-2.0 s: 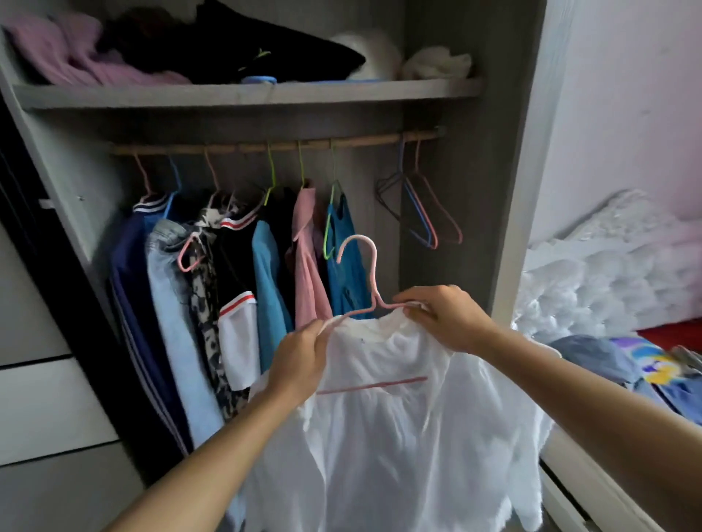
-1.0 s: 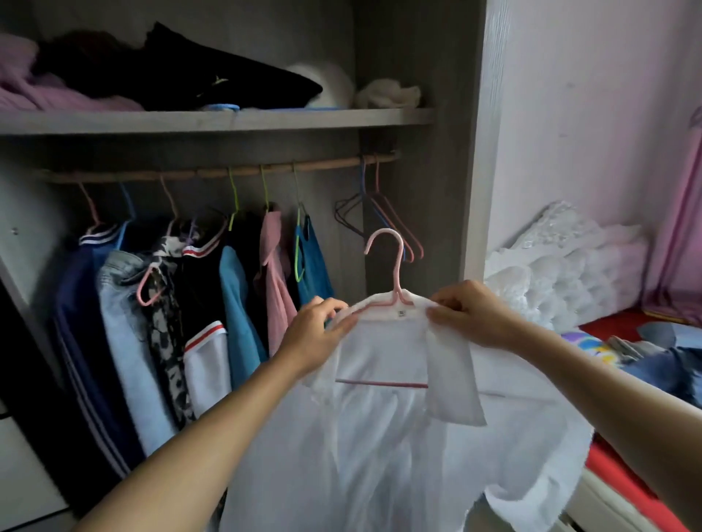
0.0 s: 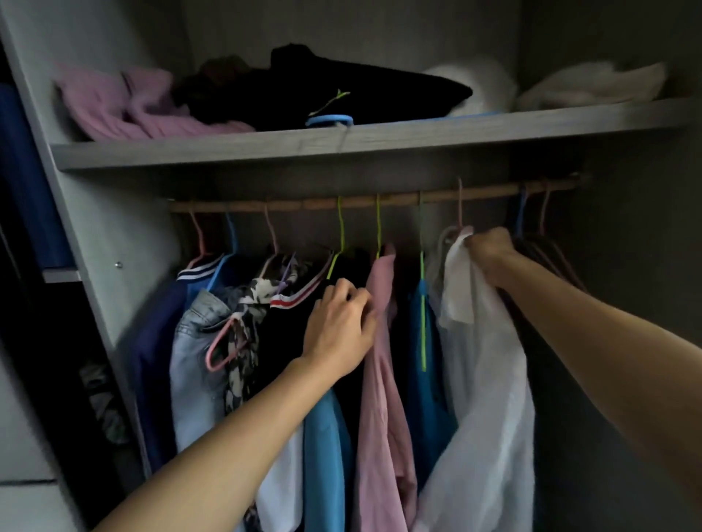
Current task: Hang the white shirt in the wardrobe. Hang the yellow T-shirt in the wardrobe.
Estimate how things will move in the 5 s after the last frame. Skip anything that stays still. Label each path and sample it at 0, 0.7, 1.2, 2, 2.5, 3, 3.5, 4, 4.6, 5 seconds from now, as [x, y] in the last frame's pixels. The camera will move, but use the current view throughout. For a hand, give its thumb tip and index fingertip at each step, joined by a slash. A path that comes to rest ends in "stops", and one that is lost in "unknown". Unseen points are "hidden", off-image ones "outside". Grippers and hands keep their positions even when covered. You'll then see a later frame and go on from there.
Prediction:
white shirt: [483, 389] [464, 413] stops
left hand: [374, 309]/[369, 301] [432, 349]/[434, 347] outside unknown
right hand: [467, 232]/[475, 241] [541, 334]/[551, 357] outside unknown

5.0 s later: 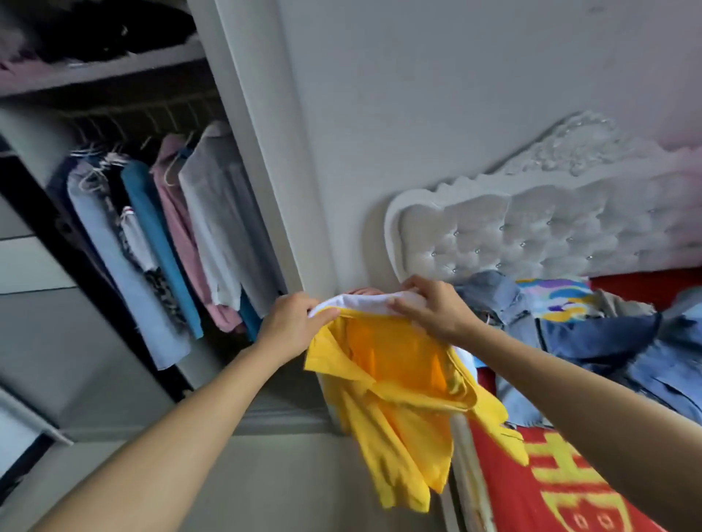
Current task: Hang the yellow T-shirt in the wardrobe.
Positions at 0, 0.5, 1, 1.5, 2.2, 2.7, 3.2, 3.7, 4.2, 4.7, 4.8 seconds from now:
yellow T-shirt: [395, 395] [248, 410] [135, 371] [135, 289] [155, 239] [148, 219] [156, 207] [149, 227] [144, 261] [114, 271] [99, 267]
blue hanger: [243, 133] [243, 133] [243, 133] [243, 133] [243, 133] [238, 123] [261, 128] [249, 169] [237, 205] [202, 247] [189, 246]
left hand: [338, 307]/[309, 326] [226, 349]/[231, 321] [98, 301]/[87, 310] [107, 230]/[92, 239] [139, 189]/[133, 191] [155, 174]/[162, 173] [166, 170]/[167, 172] [161, 183]/[167, 183] [156, 214]/[164, 213] [129, 226]/[140, 228] [121, 220]/[135, 223]
right hand: [389, 299]/[398, 298] [317, 290]/[301, 288] [226, 298]/[224, 301] [197, 238]/[204, 235] [218, 204]/[217, 199] [218, 139]/[222, 137] [236, 125]/[244, 124] [212, 152]/[218, 149] [200, 186]/[201, 200] [165, 231]/[174, 244] [152, 232]/[159, 245]

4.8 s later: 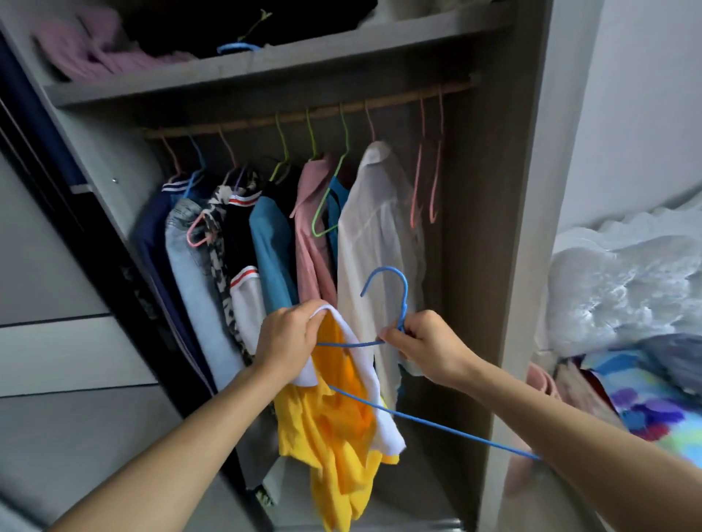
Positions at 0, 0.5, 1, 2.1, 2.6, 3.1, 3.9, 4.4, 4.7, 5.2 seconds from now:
white shirt: [378, 247] [378, 247] [378, 247] [378, 247] [378, 247] [378, 247] [378, 247] [375, 238] [364, 237] [339, 239]
yellow T-shirt: [335, 422] [293, 435] [268, 399] [298, 407] [288, 403] [353, 406] [502, 377] [462, 292] [440, 243] [426, 261]
blue hanger: [399, 338] [330, 325] [274, 302] [253, 324] [247, 296] [280, 286] [426, 219] [410, 157] [396, 111] [366, 133]
left hand: [321, 306]/[328, 305] [296, 325]/[294, 323] [233, 300]/[239, 293] [262, 314]/[231, 332] [232, 295]/[239, 305] [238, 321]/[237, 320] [337, 260]/[338, 246] [372, 185]/[377, 172] [362, 189]/[363, 189] [345, 188]/[350, 187]
right hand: [379, 329]/[385, 350] [352, 286]/[313, 324] [334, 372]/[334, 378] [379, 314]/[381, 325] [284, 315]/[309, 317] [322, 298]/[309, 276] [452, 225]/[443, 226] [419, 164]/[413, 163] [404, 113]/[408, 114] [394, 140]/[404, 149]

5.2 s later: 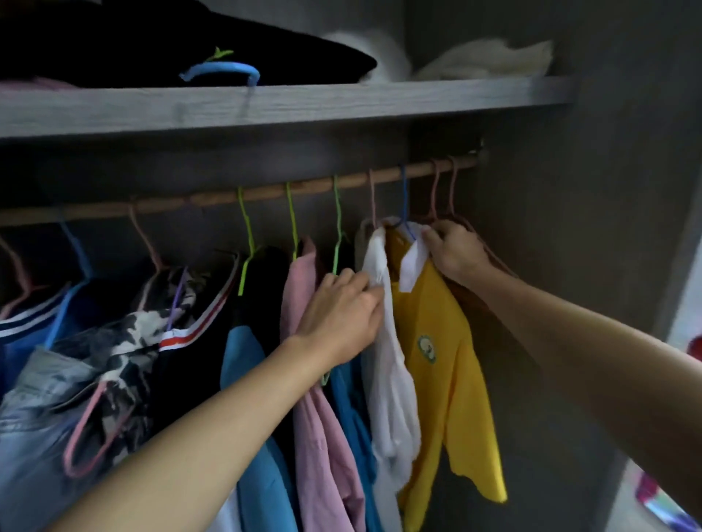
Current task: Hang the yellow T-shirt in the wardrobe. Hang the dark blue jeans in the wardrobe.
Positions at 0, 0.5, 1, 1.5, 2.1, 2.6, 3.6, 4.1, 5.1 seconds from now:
white shirt: [391, 384] [421, 347] stops
yellow T-shirt: [439, 362] [481, 359] stops
left hand: [384, 300]/[381, 293] [589, 382]/[573, 381] outside outside outside outside outside outside outside
right hand: [423, 225]/[427, 234] outside unknown

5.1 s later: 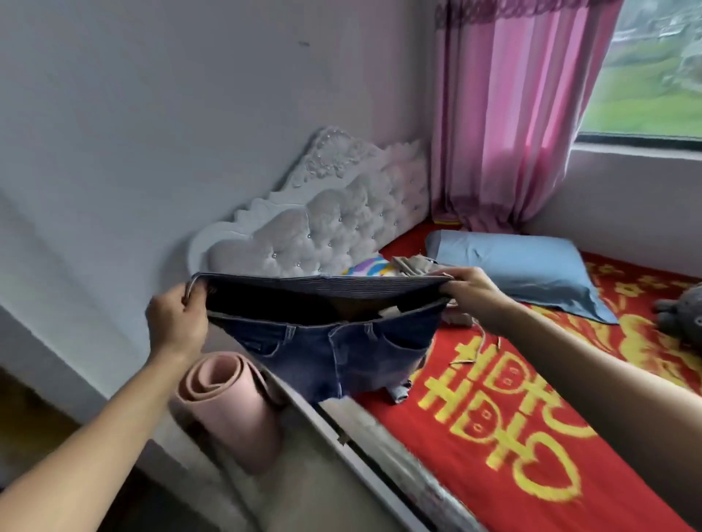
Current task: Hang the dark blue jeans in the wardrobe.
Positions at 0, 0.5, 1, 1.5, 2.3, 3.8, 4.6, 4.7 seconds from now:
dark blue jeans: [329, 340] [201, 469] outside outside outside outside outside outside
left hand: [197, 278]/[198, 308] outside unknown
right hand: [444, 293]/[421, 284] [259, 255]/[253, 271] outside outside outside outside outside outside

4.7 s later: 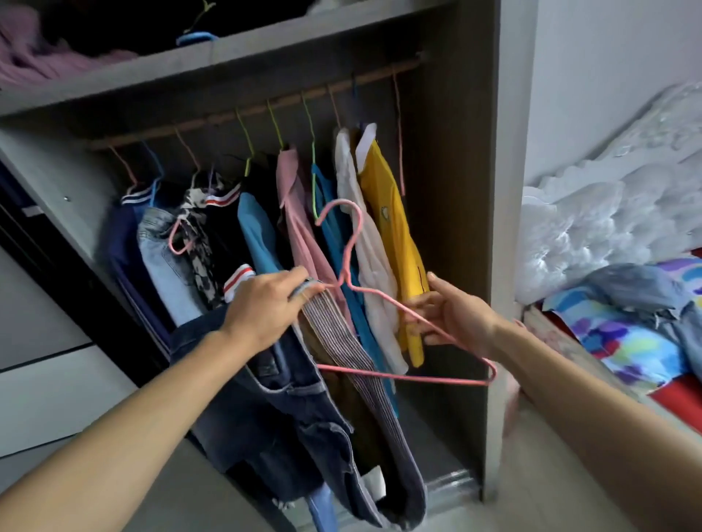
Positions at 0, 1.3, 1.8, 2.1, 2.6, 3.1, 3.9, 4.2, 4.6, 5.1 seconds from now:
dark blue jeans: [296, 417] [331, 438] [329, 436] [327, 422] [359, 401] [388, 378] [397, 381] [429, 393] [437, 396] [362, 390]
coral pink hanger: [346, 294] [272, 323] [311, 335] [277, 317] [350, 289] [387, 236] [413, 248] [410, 280] [410, 273] [379, 261]
left hand: [323, 286]/[301, 291] [286, 306]/[267, 338] [328, 320]/[289, 345] [301, 305]/[272, 331] [210, 294]/[206, 313] [229, 284]/[246, 291] [282, 257]/[269, 261] [275, 265]/[282, 266] [351, 290]/[329, 279] [317, 280]/[298, 278]
right hand: [426, 278]/[407, 312] [449, 314]/[441, 307] [413, 284]/[415, 289] [369, 286]/[370, 305] [413, 295]/[451, 308] [450, 256]/[481, 285] [433, 256]/[432, 271] [428, 282]/[451, 298] [451, 260]/[476, 286] [462, 316]/[474, 284]

